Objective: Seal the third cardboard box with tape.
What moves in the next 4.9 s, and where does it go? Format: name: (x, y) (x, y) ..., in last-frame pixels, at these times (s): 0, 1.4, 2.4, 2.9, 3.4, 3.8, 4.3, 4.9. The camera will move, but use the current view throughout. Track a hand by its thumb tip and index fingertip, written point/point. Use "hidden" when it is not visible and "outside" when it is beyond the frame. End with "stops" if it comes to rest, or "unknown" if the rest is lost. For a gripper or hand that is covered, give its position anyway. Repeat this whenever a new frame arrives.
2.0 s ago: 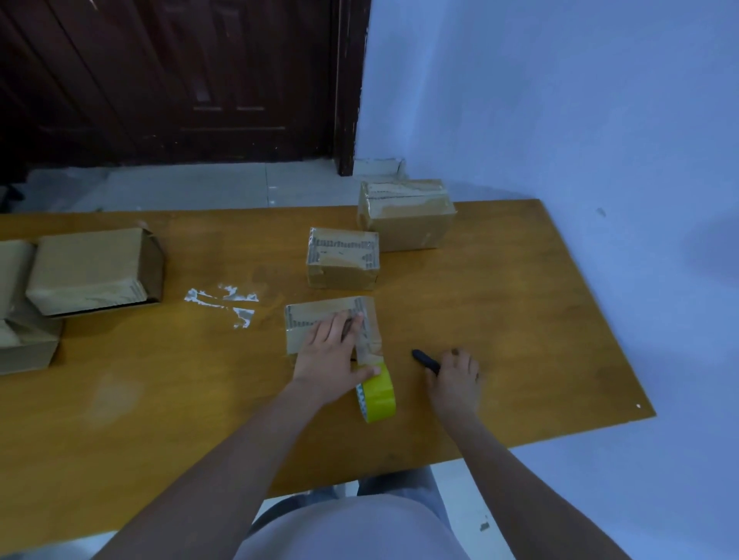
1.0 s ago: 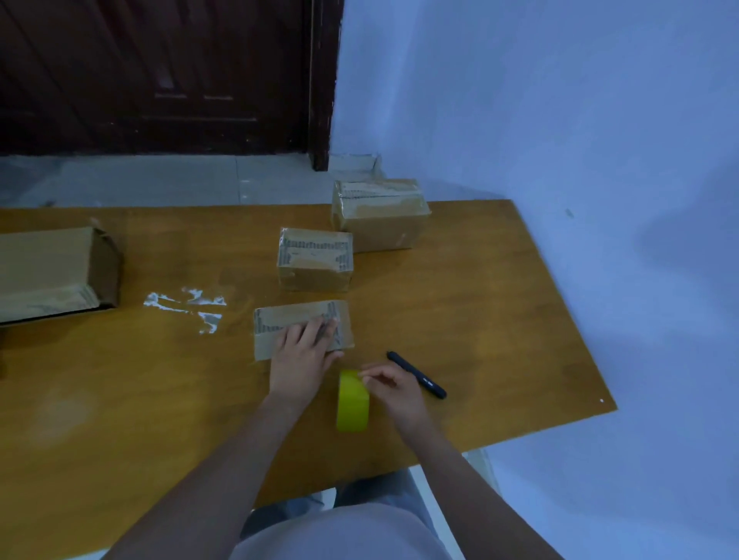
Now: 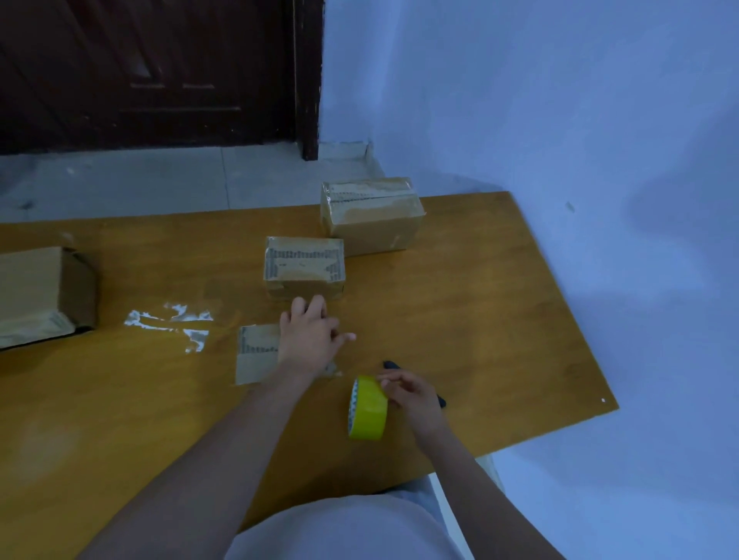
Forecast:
small printed cardboard box: (283, 354) (288, 354) (305, 365) (308, 379) (308, 379) (308, 379) (308, 379) (305, 369)
yellow tape roll: (367, 408) (371, 411) (385, 431) (387, 370) (393, 282) (458, 375) (395, 366) (384, 371)
left hand: (355, 330)/(331, 330) (242, 315)/(235, 301) (256, 392)/(260, 358) (369, 330)/(353, 348) (347, 280)/(375, 291) (282, 277)/(292, 286) (248, 346)/(251, 349) (242, 346)/(252, 350)
right hand: (382, 381)/(376, 382) (359, 379)/(360, 385) (364, 401)/(369, 411) (361, 325)/(361, 329) (437, 293)/(419, 288) (431, 346)/(454, 356) (379, 350)/(388, 356) (375, 357)/(380, 366)

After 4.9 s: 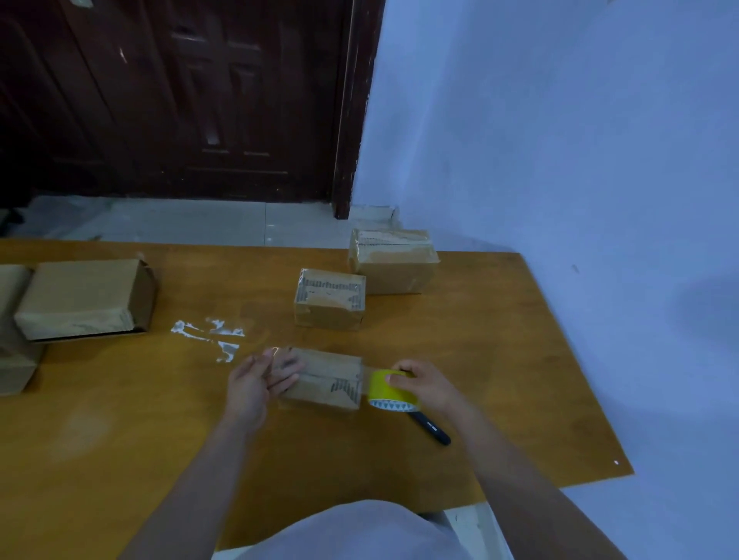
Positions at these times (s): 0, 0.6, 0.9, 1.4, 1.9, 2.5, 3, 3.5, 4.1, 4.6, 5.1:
small printed cardboard box: (322, 379) (320, 378) (320, 378) (321, 382) (321, 363) (322, 363) (326, 361) (325, 360) (322, 363) stops
yellow tape roll: (393, 390) (385, 394) (384, 393) (374, 393) (350, 426) (359, 458) (367, 454) (366, 455) (366, 454) (361, 460) (367, 468)
black pen-shaped cutter: (426, 424) (426, 424) (426, 424) (426, 424) (426, 424) (426, 424) (426, 424) (401, 410) (410, 399) (412, 405) (412, 405)
left hand: (271, 352)/(279, 356) (270, 357)/(275, 369) (267, 359)/(271, 378) (281, 372)/(281, 386) (270, 332)/(268, 326) (347, 423)/(339, 383) (361, 426)/(339, 371) (359, 429)/(342, 370) (360, 429)/(339, 369) (350, 413)/(340, 382) (334, 404)/(332, 387)
right hand: (385, 376)/(389, 385) (371, 376)/(376, 379) (371, 374)/(376, 375) (369, 382)/(372, 388) (349, 398)/(347, 410) (350, 426)/(368, 451) (382, 407)/(398, 402) (401, 415)/(400, 410) (409, 399)/(415, 398) (342, 419)/(347, 428) (357, 434)/(355, 436)

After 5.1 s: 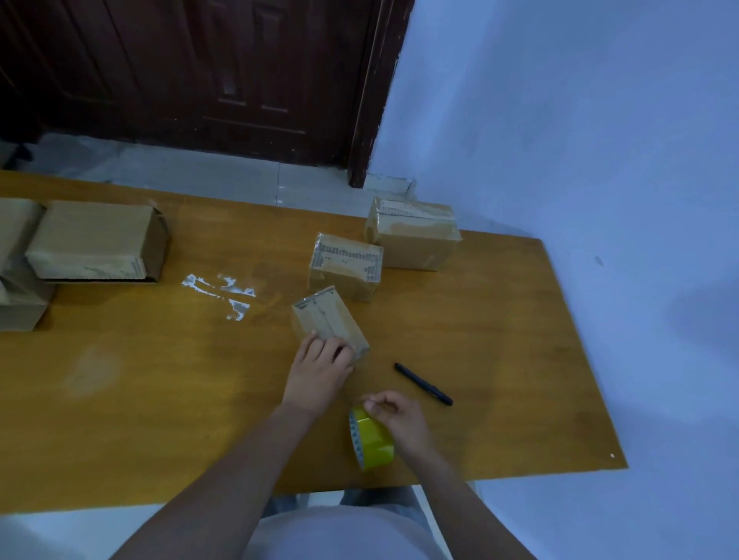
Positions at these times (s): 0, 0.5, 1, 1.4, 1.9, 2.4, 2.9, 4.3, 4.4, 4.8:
small printed cardboard box: (330, 328) (302, 359) (320, 364) (276, 365) (322, 356) (322, 356) (322, 356) (317, 333) stops
yellow tape roll: (371, 438) (397, 383) (375, 324) (318, 367) (354, 356) (381, 388) (377, 395) (351, 411) (350, 412) (356, 411)
left hand: (342, 373)/(341, 356) (369, 335)/(346, 329) (352, 279)/(349, 298) (311, 323)/(296, 340) (336, 315)/(329, 336) (352, 296)/(340, 315) (357, 300)/(347, 320) (359, 360)/(351, 310) (358, 368)/(347, 312) (360, 372)/(345, 311)
right hand: (364, 404)/(362, 406) (392, 352)/(393, 354) (397, 294)/(381, 292) (328, 360)/(313, 364) (363, 352)/(350, 369) (377, 365)/(389, 399) (378, 374)/(394, 404) (355, 381)/(350, 398) (356, 377)/(358, 397) (419, 383)/(431, 372)

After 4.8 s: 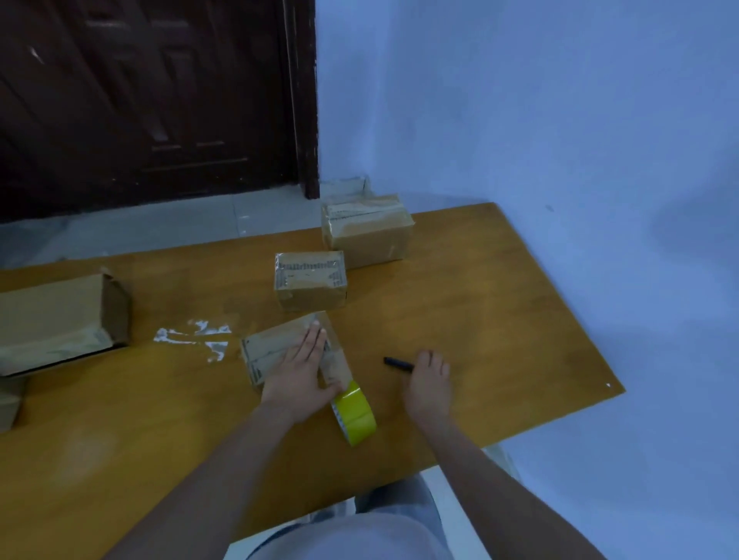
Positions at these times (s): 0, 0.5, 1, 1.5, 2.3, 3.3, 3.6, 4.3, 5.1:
small printed cardboard box: (290, 350) (281, 353) (280, 355) (282, 355) (285, 352) (287, 349) (289, 355) (301, 349) (314, 336)
yellow tape roll: (353, 415) (351, 412) (350, 412) (351, 415) (353, 416) (368, 394) (368, 393) (380, 387) (403, 380)
black pen-shaped cutter: (410, 367) (384, 368) (395, 360) (355, 376) (409, 354) stops
left hand: (348, 377)/(319, 322) (348, 382)/(319, 325) (348, 381)/(318, 324) (349, 379)/(317, 323) (348, 378)/(317, 323) (336, 343)/(316, 309) (327, 330)/(320, 333) (340, 355)/(342, 341) (312, 375)/(336, 369)
right hand: (409, 370)/(418, 357) (393, 368)/(388, 360) (402, 365)/(394, 354) (363, 373)/(382, 391) (338, 376)/(334, 383) (366, 366)/(366, 375) (363, 366)/(364, 381) (376, 354)/(371, 361) (394, 353)/(393, 354)

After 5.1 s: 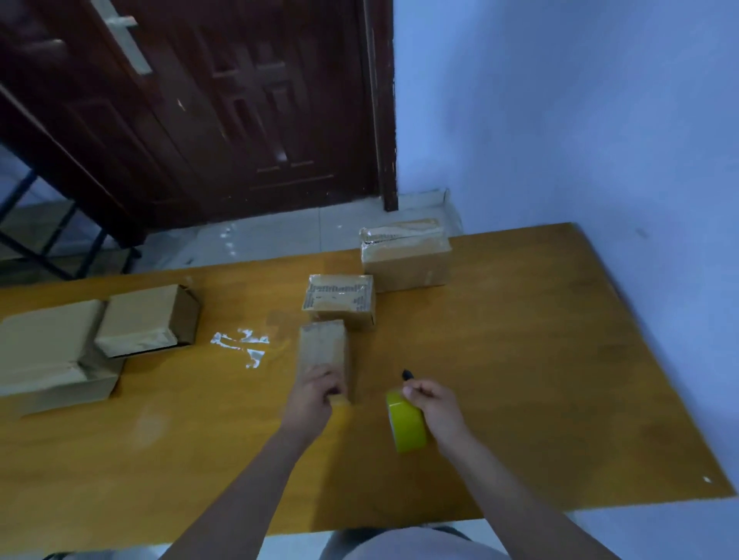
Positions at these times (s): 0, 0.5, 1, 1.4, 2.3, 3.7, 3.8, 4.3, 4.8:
small printed cardboard box: (322, 360) (334, 367) stops
yellow tape roll: (406, 420) (399, 411) (387, 367) (372, 367) (364, 421) (380, 410) (383, 431) (386, 437) (386, 441)
black pen-shaped cutter: (409, 378) (409, 378) (409, 378) (409, 378) (409, 378) (409, 378) (409, 378) (417, 392) (394, 403)
left hand: (316, 399)/(340, 397) (333, 398)/(330, 362) (370, 326)/(358, 341) (351, 317)/(352, 319) (364, 326)/(361, 336) (365, 375)/(358, 363) (375, 391)/(357, 356) (379, 401)/(357, 351) (381, 410)/(357, 352)
right hand: (401, 389)/(399, 390) (393, 378)/(393, 380) (376, 311)/(374, 325) (354, 341)/(360, 359) (361, 381)/(371, 410) (373, 397)/(373, 410) (377, 403)/(386, 429) (411, 393)/(427, 380) (394, 401)/(387, 392)

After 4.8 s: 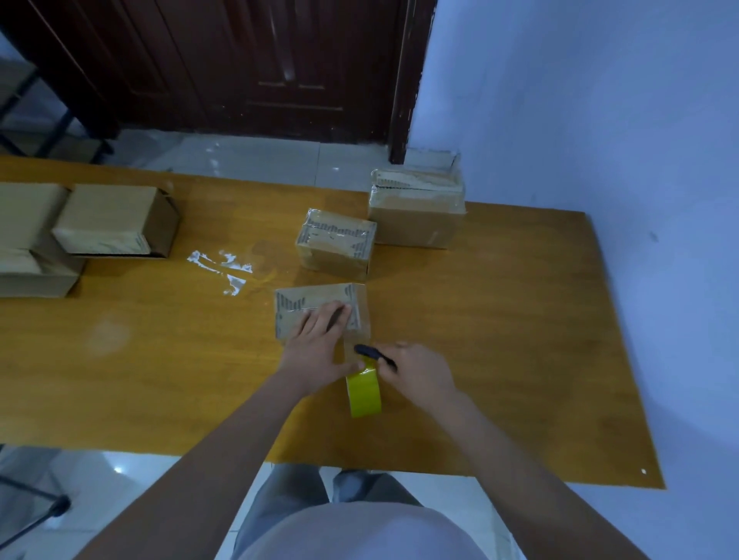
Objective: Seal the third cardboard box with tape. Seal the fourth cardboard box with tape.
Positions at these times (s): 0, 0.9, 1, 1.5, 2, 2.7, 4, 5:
small printed cardboard box: (320, 313) (321, 314) (321, 314) (317, 310) (315, 310) (315, 310) (309, 316) (426, 266)
yellow tape roll: (364, 391) (365, 393) (366, 392) (384, 384) (400, 389) (398, 388) (387, 385) (446, 321)
black pen-shaped cutter: (380, 357) (444, 359) stops
left hand: (365, 361)/(348, 299) (368, 363)/(349, 299) (373, 358)/(349, 305) (353, 332)/(340, 312) (366, 303)/(351, 285) (373, 302)/(361, 307) (340, 296)/(343, 282) (408, 277)/(392, 258)
right hand: (379, 354)/(372, 345) (362, 353)/(360, 355) (360, 357)/(360, 357) (392, 361)/(392, 360) (405, 371)/(406, 369) (402, 367)/(403, 365) (383, 360)/(385, 360) (446, 302)/(448, 299)

